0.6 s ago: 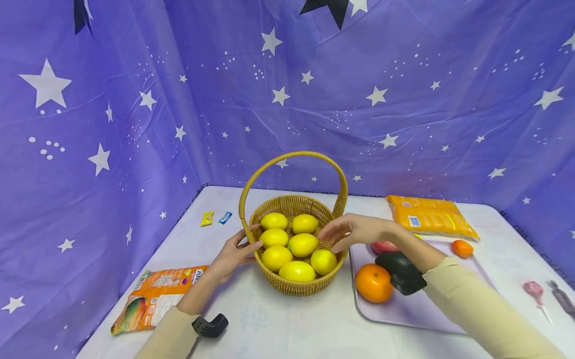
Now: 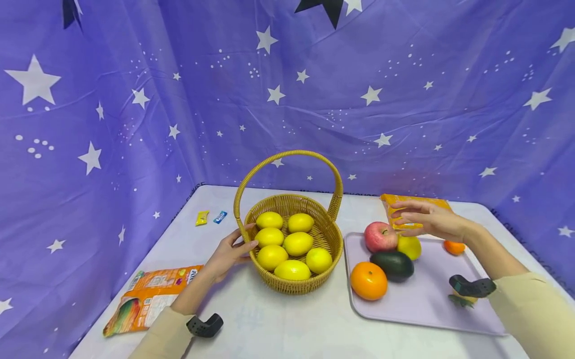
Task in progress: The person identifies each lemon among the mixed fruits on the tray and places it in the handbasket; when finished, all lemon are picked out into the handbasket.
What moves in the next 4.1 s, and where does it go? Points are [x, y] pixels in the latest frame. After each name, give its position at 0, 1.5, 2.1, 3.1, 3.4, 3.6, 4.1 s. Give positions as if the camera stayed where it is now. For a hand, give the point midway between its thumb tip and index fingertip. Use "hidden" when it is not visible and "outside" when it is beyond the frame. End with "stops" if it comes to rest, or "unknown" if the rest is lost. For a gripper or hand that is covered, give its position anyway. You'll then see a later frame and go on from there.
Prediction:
yellow lemon: [409, 246] [412, 222] [342, 227] [305, 236] [301, 239] [299, 243] [299, 245]
right hand: [403, 215] [417, 217] [345, 221] [305, 234] [303, 236] stops

